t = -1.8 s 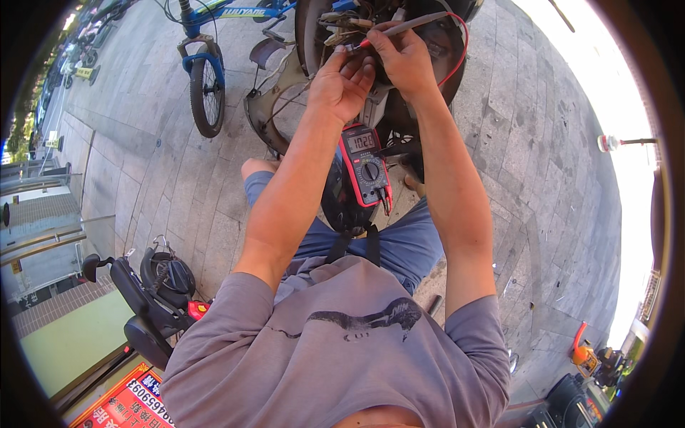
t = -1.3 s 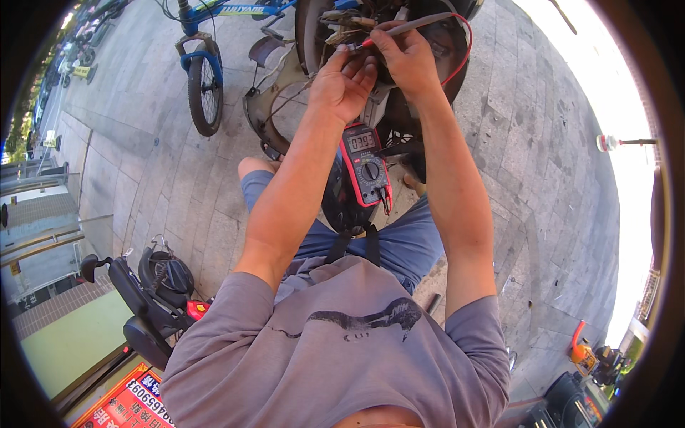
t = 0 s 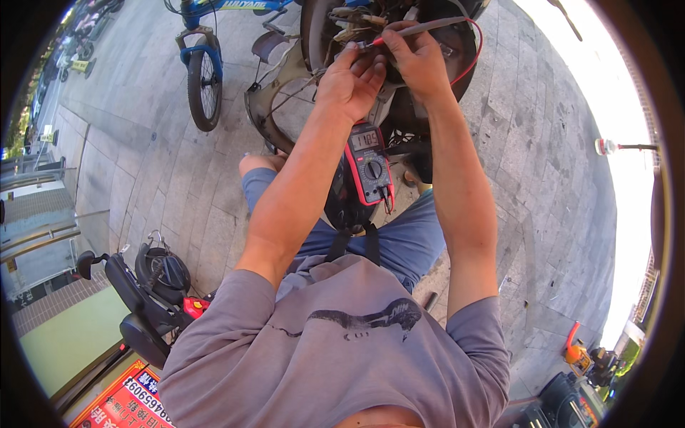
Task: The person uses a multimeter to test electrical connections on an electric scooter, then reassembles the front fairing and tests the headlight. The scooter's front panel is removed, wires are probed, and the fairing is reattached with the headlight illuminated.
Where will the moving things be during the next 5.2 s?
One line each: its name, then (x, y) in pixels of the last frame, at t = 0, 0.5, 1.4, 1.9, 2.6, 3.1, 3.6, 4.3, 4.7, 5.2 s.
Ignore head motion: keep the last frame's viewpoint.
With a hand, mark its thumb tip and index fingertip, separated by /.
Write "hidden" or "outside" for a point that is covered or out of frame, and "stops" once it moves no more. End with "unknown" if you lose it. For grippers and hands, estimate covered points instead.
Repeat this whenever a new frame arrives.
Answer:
red and grey test probe: (418, 28) (423, 36) (449, 43) (433, 41) (415, 30) (413, 36) (422, 40) (521, 60) (500, 110) (416, 198)
bundle of wires with plastic connectors: (358, 27) (355, 32) (375, 41) (357, 29) stops
left hand: (350, 43)/(363, 47) (362, 48)/(372, 51) (397, 49)/(401, 57) (373, 46)/(381, 49) (356, 41)/(366, 45) (351, 41)/(364, 46) (351, 42)/(363, 44) (332, 70)/(347, 76) (319, 93)/(328, 97) (332, 160)/(332, 160)
right hand: (386, 34)/(385, 30) (400, 37)/(399, 34) (441, 43)/(439, 39) (414, 40)/(413, 37) (388, 33)/(387, 31) (385, 36)/(384, 33) (404, 34)/(398, 34) (508, 37)/(502, 27) (493, 83)/(491, 68) (406, 186)/(403, 179)

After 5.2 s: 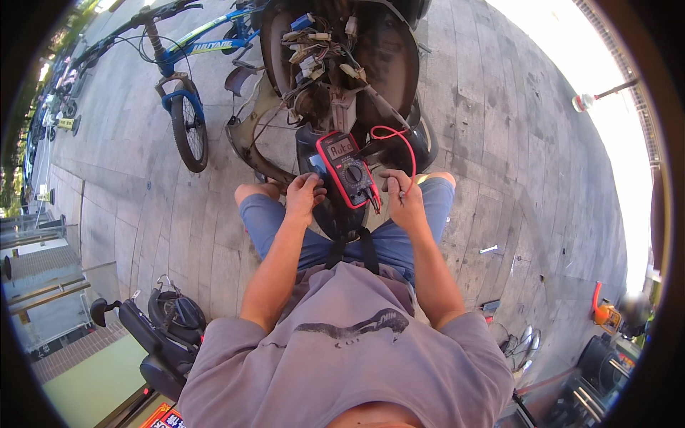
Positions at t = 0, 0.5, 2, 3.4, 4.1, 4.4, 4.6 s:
red and grey test probe: (398, 190) (354, 170) (363, 170) (408, 205) stops
left hand: (315, 174)/(316, 175) (332, 168)/(328, 167) (302, 166)/(304, 167) (252, 190)/(267, 187) stops
right hand: (386, 181)/(381, 176) (352, 173)/(358, 168) (359, 172)/(364, 167) (418, 191)/(404, 189) stops

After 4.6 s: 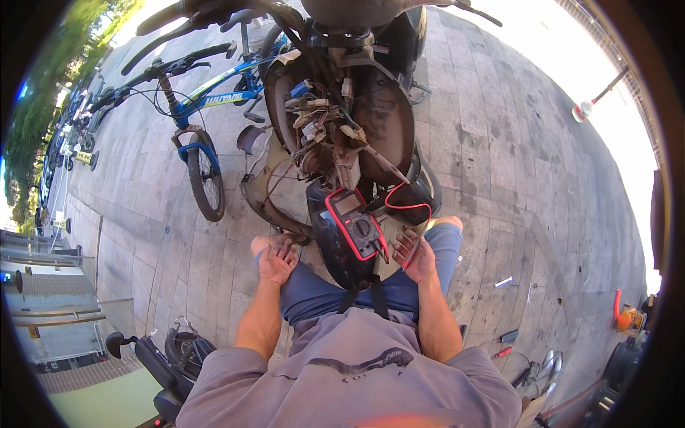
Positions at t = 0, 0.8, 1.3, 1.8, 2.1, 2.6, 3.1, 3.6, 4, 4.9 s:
left hand: (267, 243)/(281, 239) (268, 243)/(282, 237) (268, 243)/(283, 237) (269, 242)/(284, 237) (269, 243)/(283, 237) (269, 243)/(283, 237) (270, 242)/(283, 236) (270, 242)/(284, 237) (270, 243)/(283, 237) (288, 205)/(289, 203)
right hand: (422, 235)/(409, 235) (419, 235)/(405, 230) (417, 235)/(403, 232) (416, 234)/(399, 234) (414, 234)/(395, 236) (408, 237)/(394, 238) (403, 246)/(393, 237) stops

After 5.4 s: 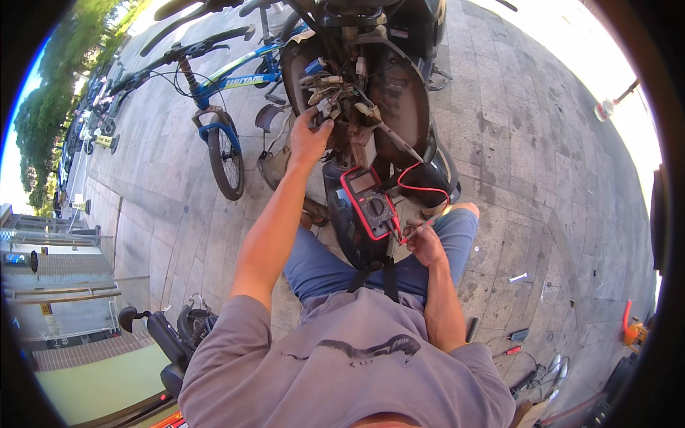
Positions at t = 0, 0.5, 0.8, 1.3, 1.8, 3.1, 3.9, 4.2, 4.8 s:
left hand: (329, 123)/(316, 113) (332, 122)/(317, 113) (338, 121)/(323, 114) (331, 120)/(318, 113) (323, 92)/(305, 101) (327, 112)/(310, 98) (315, 103)/(314, 100) (316, 108)/(316, 103) (324, 103)/(317, 104)

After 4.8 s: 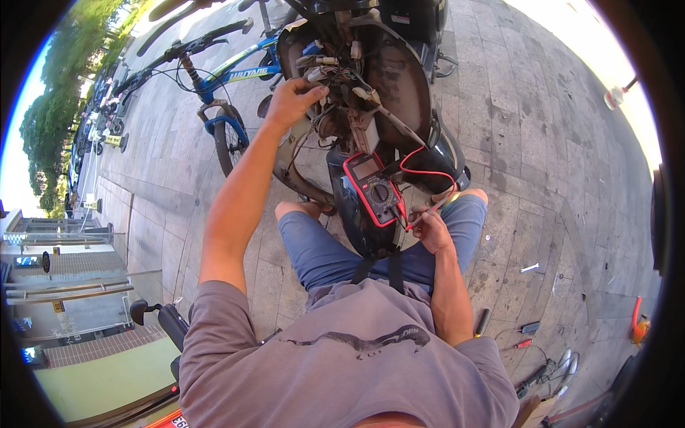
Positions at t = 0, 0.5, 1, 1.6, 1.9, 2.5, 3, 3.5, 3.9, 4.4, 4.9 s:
bundle of wires with plastic connectors: (323, 73) (323, 66) (323, 72) (321, 74) (322, 69) (338, 84) (327, 84) (329, 81) (321, 83) (335, 75) (328, 85)
left hand: (323, 89)/(317, 92) (321, 68)/(312, 83) (319, 85)/(309, 71) (329, 105)/(319, 88) (320, 69)/(301, 51) (363, 121)/(353, 93) (358, 116)/(345, 88) (310, 94)/(306, 83) (338, 115)/(328, 100) (329, 64)/(315, 55) (348, 105)/(329, 81)
right hand: (424, 213)/(415, 209) (425, 213)/(416, 210) (424, 213)/(416, 210) (425, 213)/(416, 209) (427, 214)/(418, 210) (428, 216)/(419, 212) (434, 216)/(426, 214) stops

